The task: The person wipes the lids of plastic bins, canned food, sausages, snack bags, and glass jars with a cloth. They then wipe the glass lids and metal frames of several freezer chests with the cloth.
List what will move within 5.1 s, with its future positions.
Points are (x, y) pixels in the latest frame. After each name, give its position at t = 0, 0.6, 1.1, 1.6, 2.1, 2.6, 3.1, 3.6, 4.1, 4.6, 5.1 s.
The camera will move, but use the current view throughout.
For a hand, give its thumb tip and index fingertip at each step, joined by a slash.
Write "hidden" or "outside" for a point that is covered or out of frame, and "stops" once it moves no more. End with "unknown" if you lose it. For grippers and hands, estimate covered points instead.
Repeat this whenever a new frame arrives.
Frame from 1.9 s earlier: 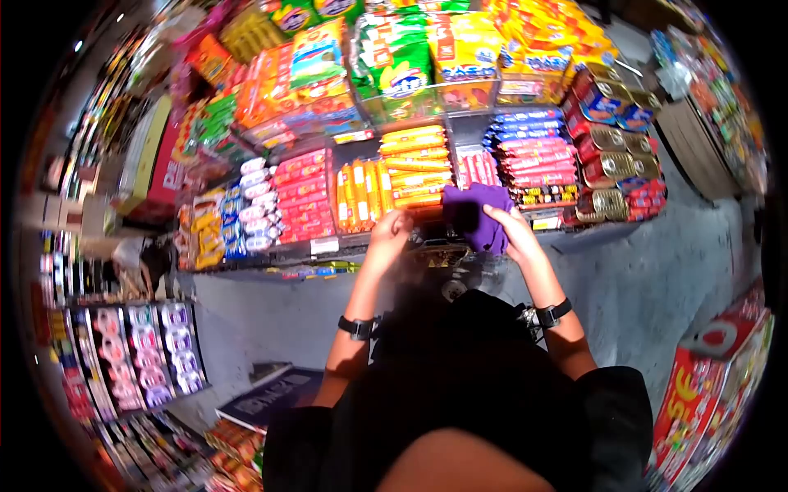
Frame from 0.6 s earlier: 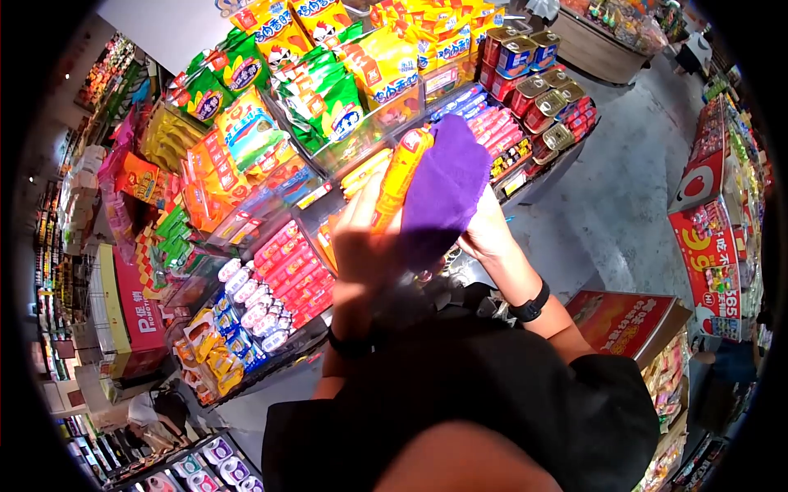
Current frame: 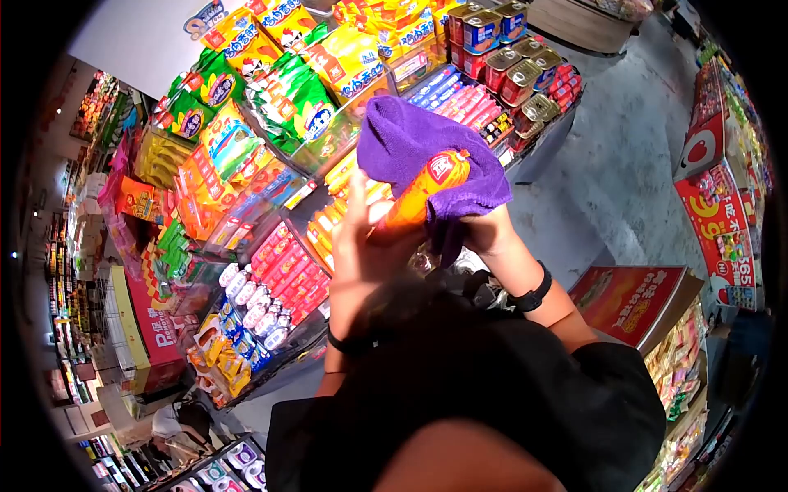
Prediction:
purple cloth: (431, 160) (481, 162) (435, 201) (471, 166) (440, 175) (440, 194) (455, 223) (561, 142) (624, 126) (603, 97) (557, 53)
orange-wrapped sausage: (419, 197) (456, 196) (471, 217) (455, 190) (466, 157) (402, 158) (398, 170) hidden hidden hidden hidden
left hand: (422, 230)/(350, 165) (425, 231)/(399, 199) (410, 223)/(418, 199) (420, 222)/(386, 197) (433, 207)/(437, 195) (396, 173)/(368, 139) (405, 168)/(395, 150) (415, 168)/(392, 146) (531, 108)/(524, 86) (557, 73)/(546, 56) (540, 73)/(533, 52)
right hand: (434, 203)/(422, 140) (487, 204)/(491, 149) (436, 254)/(428, 191) (442, 226)/(466, 155) (433, 218)/(440, 162) (426, 207)/(419, 170) (443, 193)/(439, 198) (585, 133)/(568, 121) (613, 124)/(610, 111) (608, 91)/(601, 86) (554, 63)/(553, 53)

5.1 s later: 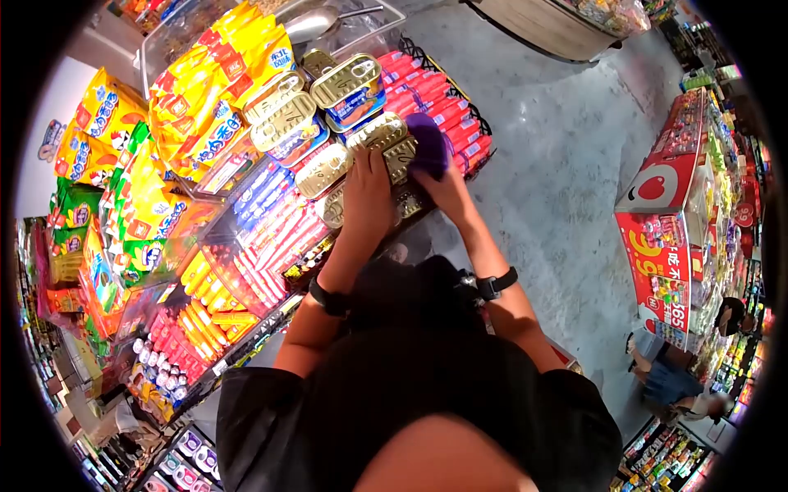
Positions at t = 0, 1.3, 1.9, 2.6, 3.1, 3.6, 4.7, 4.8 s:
purple cloth: (426, 145) (435, 154) (567, 134) (589, 84) outside outside outside outside
left hand: (383, 186)/(377, 152) (393, 188)/(373, 156) (565, 145)/(556, 130) (601, 60)/(600, 63) outside outside outside outside
right hand: (410, 170)/(420, 143) (443, 166)/(437, 144) (585, 103)/(559, 103) (587, 95)/(572, 90) outside outside outside outside

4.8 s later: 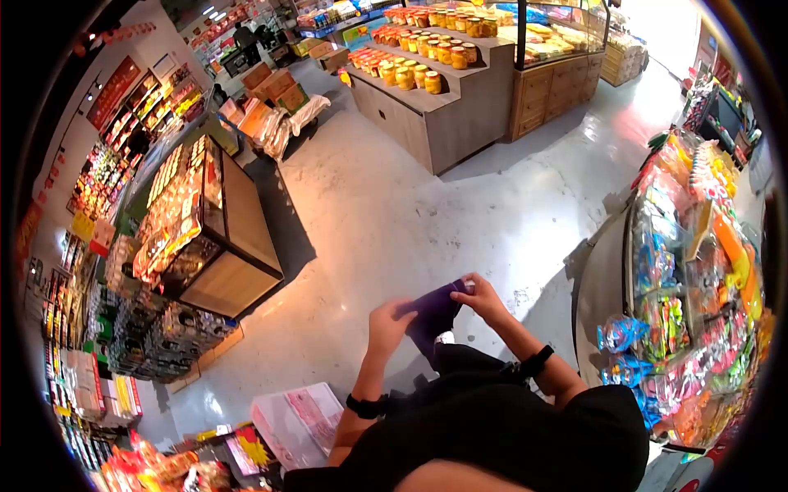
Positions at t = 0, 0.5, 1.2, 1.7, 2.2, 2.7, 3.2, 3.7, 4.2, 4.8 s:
purple cloth: (433, 314) (387, 179) (404, 93) (443, 77) (439, 75) (443, 89) (435, 99) (438, 98) (428, 87) (405, 67)
left hand: (414, 313)/(410, 300) (377, 163)/(375, 157) (396, 85)/(396, 82) (409, 74)/(408, 73) (432, 68)/(432, 68) (439, 76)/(438, 76) (436, 77)/(437, 76) (436, 76)/(437, 76) (435, 77)/(437, 75) (404, 74)/(401, 68)
right hand: (453, 293)/(455, 282) (399, 179)/(400, 170) (407, 94)/(407, 96) (441, 76)/(442, 79) (425, 82)/(431, 75) (443, 86)/(440, 90) (431, 96)/(429, 102) (441, 94)/(436, 98) (430, 85)/(429, 86) (399, 74)/(402, 66)

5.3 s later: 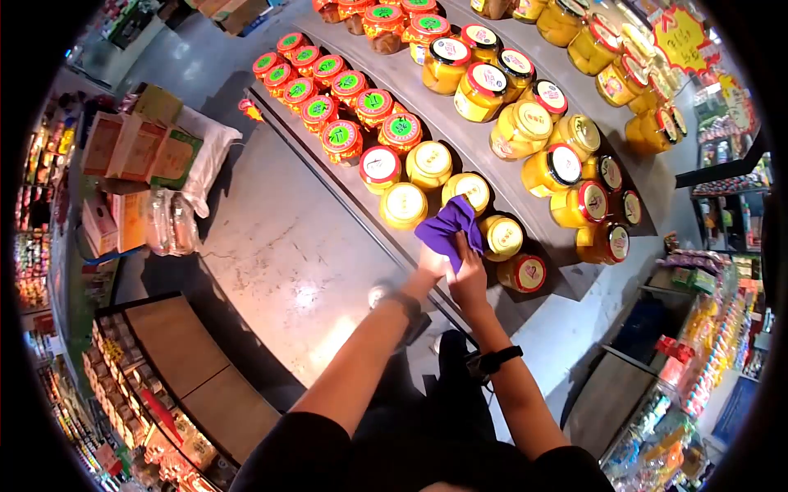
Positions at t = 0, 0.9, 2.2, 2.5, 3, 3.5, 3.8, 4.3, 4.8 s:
purple cloth: (451, 229) (383, 146) (209, 14) outside outside outside outside outside outside
left hand: (462, 245)/(459, 229) (238, 150)/(245, 154) (187, 8)/(189, 6) outside outside outside outside outside outside
right hand: (446, 261)/(461, 232) (392, 138)/(393, 129) (211, 9)/(213, 13) outside outside outside outside outside outside

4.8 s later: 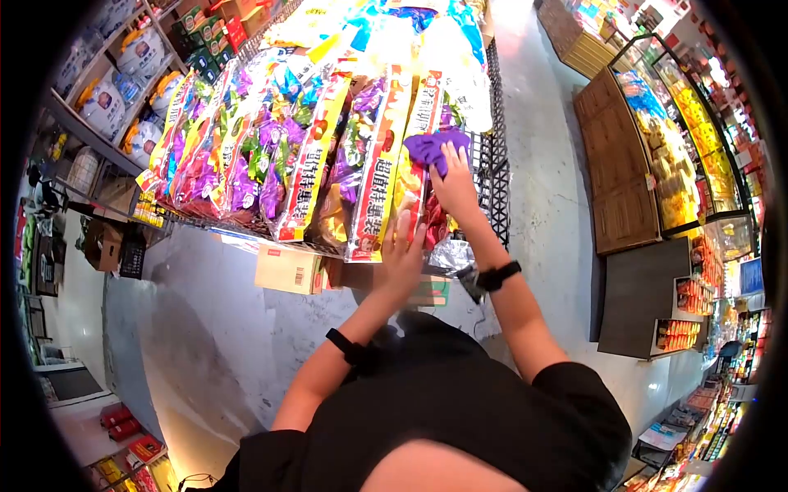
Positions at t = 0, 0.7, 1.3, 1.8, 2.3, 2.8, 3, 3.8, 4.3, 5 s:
purple cloth: (435, 149) (443, 121) (440, 244) (458, 180) (466, 132) (453, 210) (485, 207) (471, 222) (452, 175) (464, 140)
multicolored snack bag with yellow-red header: (426, 166) (426, 166) (426, 166) (426, 166) (426, 166) (430, 161) (444, 168) (459, 201) (467, 199) (461, 197)
left hand: (415, 244)/(424, 225) (424, 261)/(424, 229) (421, 252)/(429, 230) (418, 251)/(427, 229) (417, 250)/(420, 229) (416, 257)/(420, 231) (444, 262)/(446, 237) (485, 288)/(485, 275) (486, 288)/(483, 280) (483, 270)/(482, 242)
right hand: (430, 169)/(444, 145) (443, 133)/(459, 119) (452, 221)/(428, 226) (460, 172)/(436, 174) (476, 116)/(458, 126) (453, 189)/(443, 194) (494, 195)/(480, 190) (470, 258)/(458, 238) (449, 207)/(437, 188) (469, 155)/(458, 142)

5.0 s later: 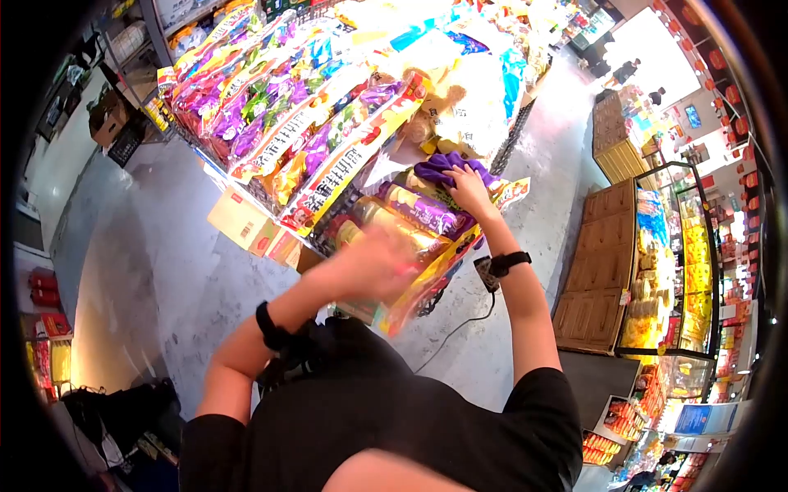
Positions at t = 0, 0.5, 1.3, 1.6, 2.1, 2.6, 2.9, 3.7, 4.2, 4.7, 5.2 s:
purple cloth: (451, 171) (377, 241) (456, 282) (439, 230) (417, 201) (337, 148) (387, 104) (374, 108) (318, 157) (390, 139) (409, 220)
multicolored snack bag with yellow-red header: (425, 225) (433, 231) (425, 227) (404, 200) (402, 175) (366, 188) stops
multicolored snack bag with yellow-red header: (345, 154) (354, 146) (352, 145) (346, 150) (353, 141) (356, 130) (341, 157) (328, 159) (343, 131) (343, 142) (362, 135)
left hand: (399, 292)/(411, 265) (335, 186)/(341, 158) (328, 198)/(318, 151) (324, 201)/(313, 149) (334, 216)/(325, 162) (324, 216)/(314, 181) (328, 213)/(320, 167) (314, 203)/(281, 148) (306, 221)/(292, 173) (308, 203)/(294, 162) (377, 222)/(399, 188)
right hand: (448, 187)/(444, 171) (400, 265)/(376, 257) (480, 266)/(471, 264) (462, 212)/(451, 206) (454, 185)/(451, 177) (329, 183)/(318, 158) (364, 117)/(374, 99) (372, 128)/(367, 107) (321, 201)/(300, 173) (420, 139)/(408, 126) (399, 233)/(393, 234)

